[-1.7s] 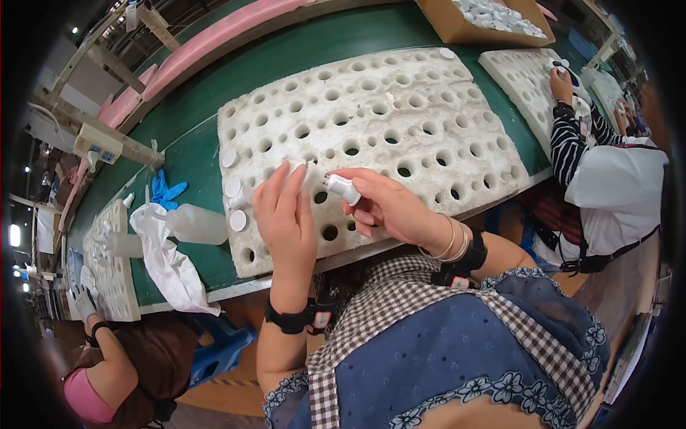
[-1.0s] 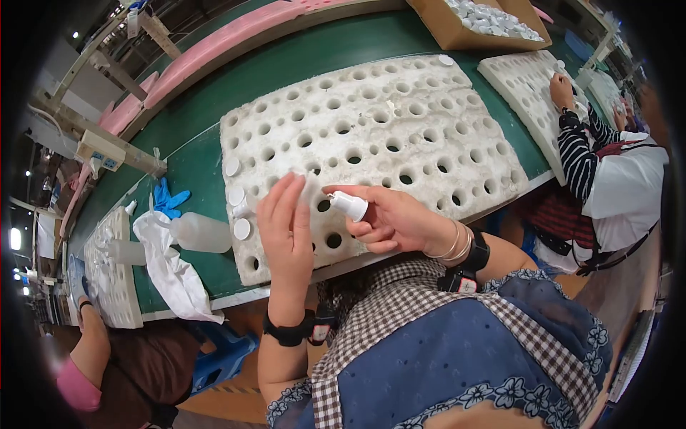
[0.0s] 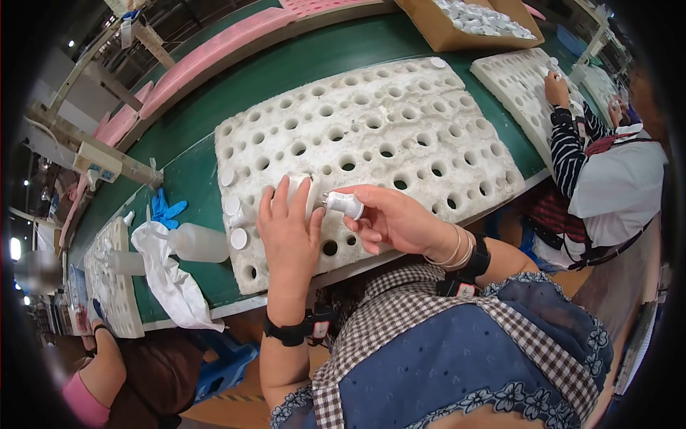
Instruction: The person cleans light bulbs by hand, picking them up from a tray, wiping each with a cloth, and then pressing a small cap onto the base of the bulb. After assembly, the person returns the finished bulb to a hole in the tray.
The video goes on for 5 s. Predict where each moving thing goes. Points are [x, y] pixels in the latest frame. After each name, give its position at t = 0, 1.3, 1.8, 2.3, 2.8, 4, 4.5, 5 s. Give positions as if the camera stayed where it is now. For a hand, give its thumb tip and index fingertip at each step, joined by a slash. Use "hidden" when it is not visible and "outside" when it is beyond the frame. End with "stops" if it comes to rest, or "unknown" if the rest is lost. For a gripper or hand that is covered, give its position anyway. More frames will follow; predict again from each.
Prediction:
small white light bulb: [343, 204] hidden [349, 187] hidden hidden hidden hidden hidden
small white light bulb: [241, 218] [241, 218] [241, 218] [241, 218] [241, 218] [340, 215] [344, 227] [346, 223]
white square sponge pad: [303, 193] [300, 202] [300, 202] [300, 202] [300, 202] [301, 197] [325, 214] [295, 212]
white cloth: [171, 279] [230, 304] [166, 309] [162, 288] stops
left hand: [309, 209]/[306, 187] [232, 276]/[248, 275] [113, 312]/[108, 308] [131, 325]/[123, 320] [294, 249]/[294, 241] [310, 222]/[300, 193] [330, 226]/[329, 201] [301, 226]/[297, 201]
right hand: [358, 190]/[329, 198] [265, 294]/[244, 268] [361, 195]/[337, 182] outside [247, 205]/[241, 195] [355, 224]/[342, 203] [345, 241]/[333, 226] [349, 237]/[336, 219]

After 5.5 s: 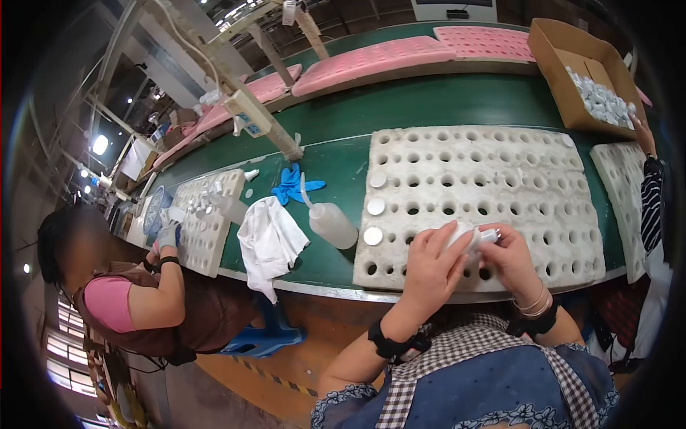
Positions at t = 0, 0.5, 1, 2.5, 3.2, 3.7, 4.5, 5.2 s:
small white light bulb: [485, 237] [474, 241] [485, 240] [491, 251] [478, 244] [477, 244] [570, 133] hidden
white square sponge pad: [462, 236] [445, 228] [465, 231] [472, 239] [446, 237] [448, 224] [439, 231] [443, 231]
left hand: [461, 256]/[468, 233] [446, 248]/[449, 225] [469, 252]/[482, 235] [475, 255]/[487, 235] [462, 245]/[456, 228] [455, 241]/[466, 225] [444, 248]/[451, 229] [441, 250]/[452, 230]
right hand: [478, 250]/[471, 240] [471, 253]/[466, 227] [480, 251]/[484, 209] [493, 246]/[479, 222] [478, 259]/[480, 218] [491, 234]/[474, 241] [576, 129]/[567, 138] [393, 187]/[392, 170]

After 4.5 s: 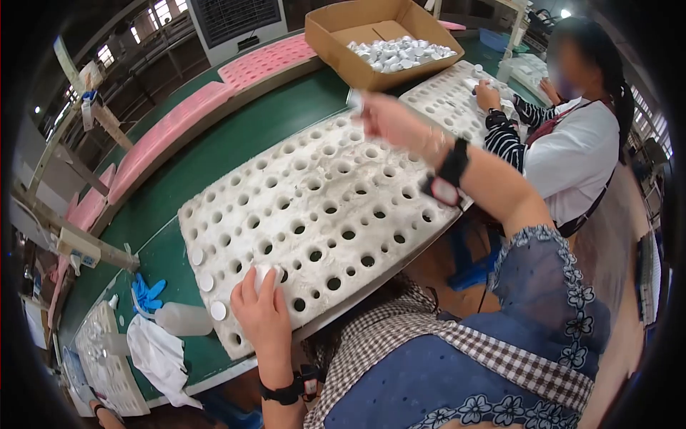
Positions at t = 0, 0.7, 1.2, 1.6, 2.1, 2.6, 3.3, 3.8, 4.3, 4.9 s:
small white light bulb: [196, 256] [196, 256] [222, 250] [257, 241] [307, 261] [322, 267] [317, 266] [319, 258] [333, 240] [322, 256]
white square sponge pad: [266, 277] [265, 276] [275, 274] [273, 276] [275, 282] [305, 266] [275, 260] [294, 262] [278, 262] [277, 266]
left hand: [275, 293]/[269, 274] [274, 296]/[269, 275] [282, 293]/[278, 274] [287, 289]/[276, 272] [292, 288]/[273, 270] [316, 282]/[314, 264] [286, 274]/[280, 254] [308, 280]/[303, 257] [294, 279]/[277, 259] [288, 276]/[274, 257]
right hand: [361, 94]/[355, 108] [206, 260]/[200, 243] [204, 262]/[201, 254] [246, 214]/[246, 221] [320, 273]/[306, 252] [323, 280]/[319, 266] [321, 273]/[307, 257] [318, 277]/[324, 264] [331, 246]/[319, 241] [330, 269]/[309, 227]

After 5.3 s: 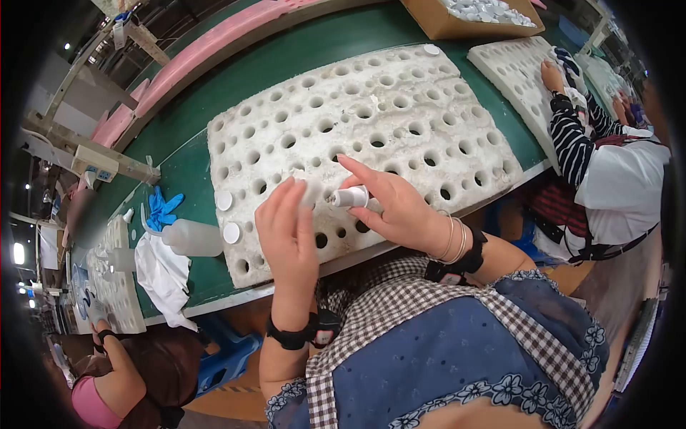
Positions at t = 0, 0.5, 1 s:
white square sponge pad: [305, 190] [330, 196] [318, 199]
left hand: [313, 208]/[310, 187] [340, 214]/[344, 191] [333, 206]/[325, 187]
right hand: [355, 212]/[340, 157] [357, 202]/[343, 164] [356, 202]/[336, 172]

